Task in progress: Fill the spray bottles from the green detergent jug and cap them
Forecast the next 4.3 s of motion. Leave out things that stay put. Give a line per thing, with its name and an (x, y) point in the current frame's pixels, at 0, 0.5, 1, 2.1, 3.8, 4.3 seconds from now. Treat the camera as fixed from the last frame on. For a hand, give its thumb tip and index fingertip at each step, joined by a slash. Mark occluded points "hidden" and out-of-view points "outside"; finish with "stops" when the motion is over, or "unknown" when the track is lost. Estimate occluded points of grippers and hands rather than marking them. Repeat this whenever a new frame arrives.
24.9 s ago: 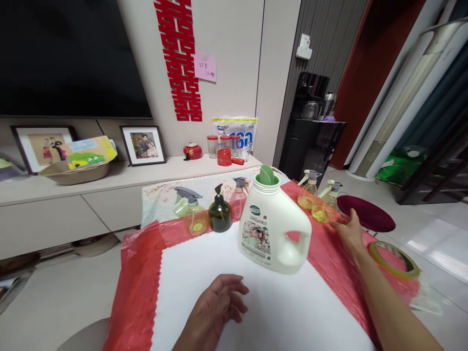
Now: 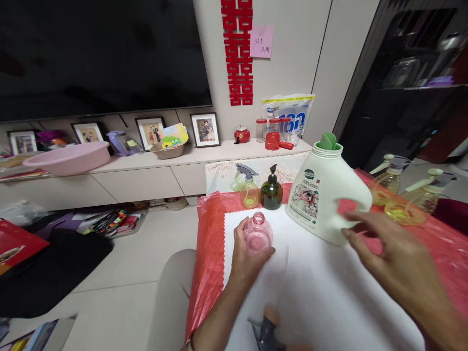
pink translucent bottle: (257, 236) (258, 237) hidden (283, 266) (276, 261) hidden
grey and pink spray head with tube: (267, 331) (268, 330) (346, 301) (387, 265) (342, 264) (318, 261)
right hand: (352, 230)/(349, 214) (298, 309)/(279, 306) (314, 265)/(313, 282) (317, 249)/(311, 245) (302, 259)/(290, 234) (300, 253)/(299, 262)

